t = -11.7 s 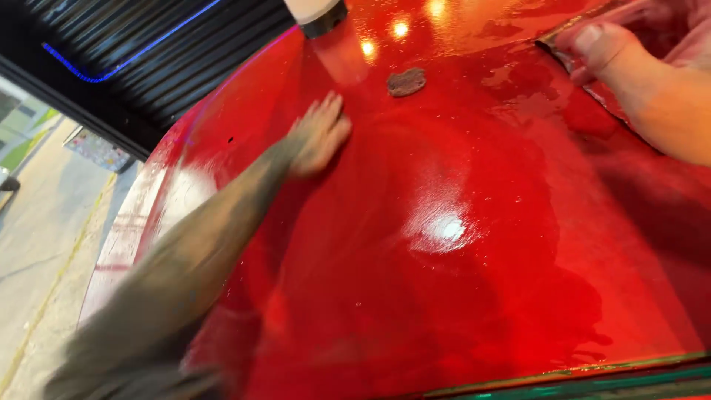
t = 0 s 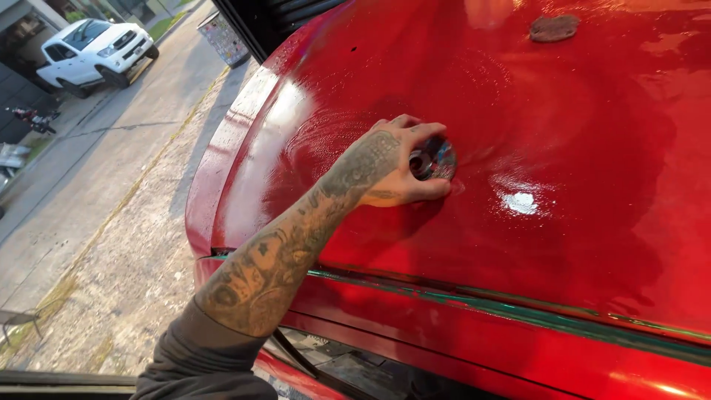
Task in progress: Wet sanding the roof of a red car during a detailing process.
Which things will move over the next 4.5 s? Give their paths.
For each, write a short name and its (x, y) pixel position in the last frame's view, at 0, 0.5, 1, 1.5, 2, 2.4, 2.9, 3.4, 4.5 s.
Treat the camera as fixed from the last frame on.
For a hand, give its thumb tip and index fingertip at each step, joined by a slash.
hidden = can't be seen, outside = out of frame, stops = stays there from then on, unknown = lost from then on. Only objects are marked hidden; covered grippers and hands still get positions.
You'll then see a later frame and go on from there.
round dark sanding pad: (431, 160) (424, 130) (437, 186) (348, 142) (227, 144) (190, 153) hidden hidden hidden
left hand: (448, 192)/(439, 118) (375, 96)/(450, 74) (383, 147)/(471, 130) (296, 99)/(353, 81) (187, 114)/(237, 105) (147, 129)/(199, 116) (281, 147)/(290, 125) (440, 123)/(430, 90) (402, 133)/(400, 102)

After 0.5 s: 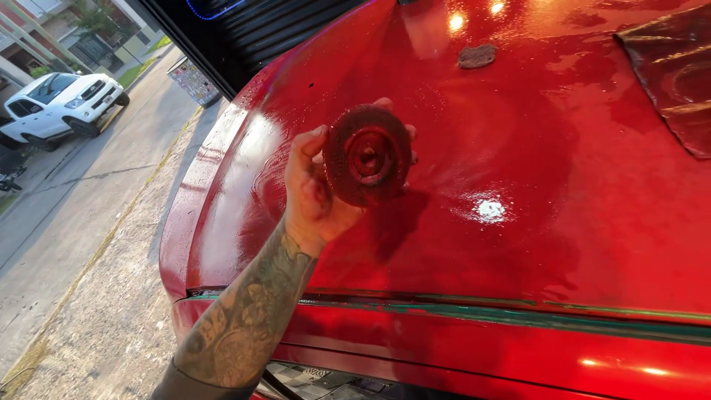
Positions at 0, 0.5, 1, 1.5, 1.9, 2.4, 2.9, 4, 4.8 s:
round dark sanding pad: (368, 156) (382, 203) (301, 171) (191, 182) (155, 194) hidden hidden hidden hidden
left hand: (320, 130)/(385, 107) (332, 173)/(406, 152) (251, 137)/(299, 119) (151, 157)/(199, 145) (111, 174)/(162, 158) (245, 181)/(253, 159) (390, 147)/(380, 119) (360, 159)/(356, 131) (380, 162)/(382, 135)

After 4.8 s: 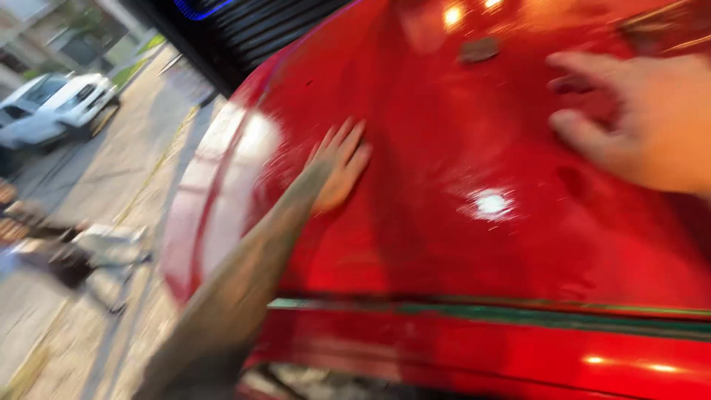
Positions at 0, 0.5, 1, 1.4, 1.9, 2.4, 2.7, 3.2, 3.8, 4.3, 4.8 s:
left hand: (382, 157)/(384, 128) (455, 141)/(444, 107) (456, 226)/(469, 178) (458, 228)/(470, 177) (466, 191)/(476, 144) (476, 245)/(488, 188) (483, 245)/(496, 189) (473, 213)/(479, 162) (498, 223)/(504, 173) (525, 229)/(523, 173) (488, 206)/(479, 157)

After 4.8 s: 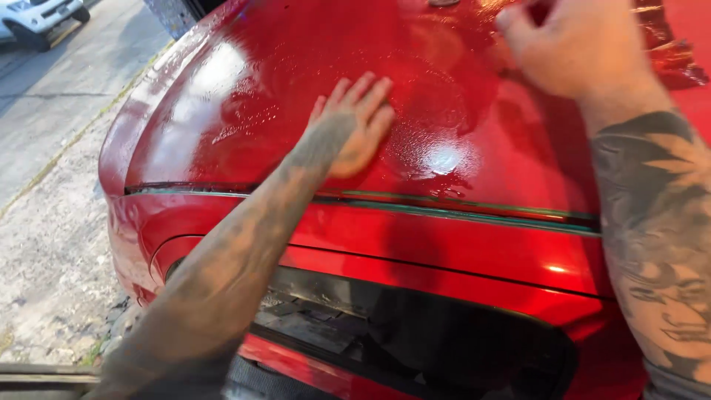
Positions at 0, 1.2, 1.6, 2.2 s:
left hand: (408, 122)/(408, 82) (420, 161)/(428, 117) (397, 149)/(404, 105) (383, 139)/(390, 99)
right hand: (507, 20)/(542, 21) (494, 37)/outside unknown

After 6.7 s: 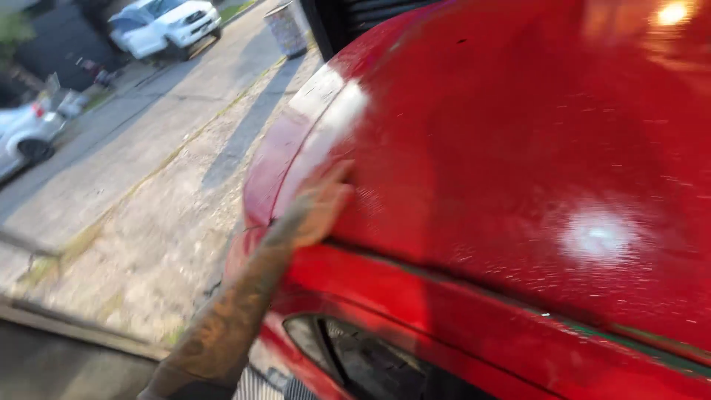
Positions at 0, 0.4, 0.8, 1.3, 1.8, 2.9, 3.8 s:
left hand: (348, 190)/(347, 164) (385, 98)/(379, 92) outside/(701, 43) (405, 107)/(406, 98) (454, 82)/(459, 71) (411, 91)/(410, 83) (482, 64)/(478, 50)

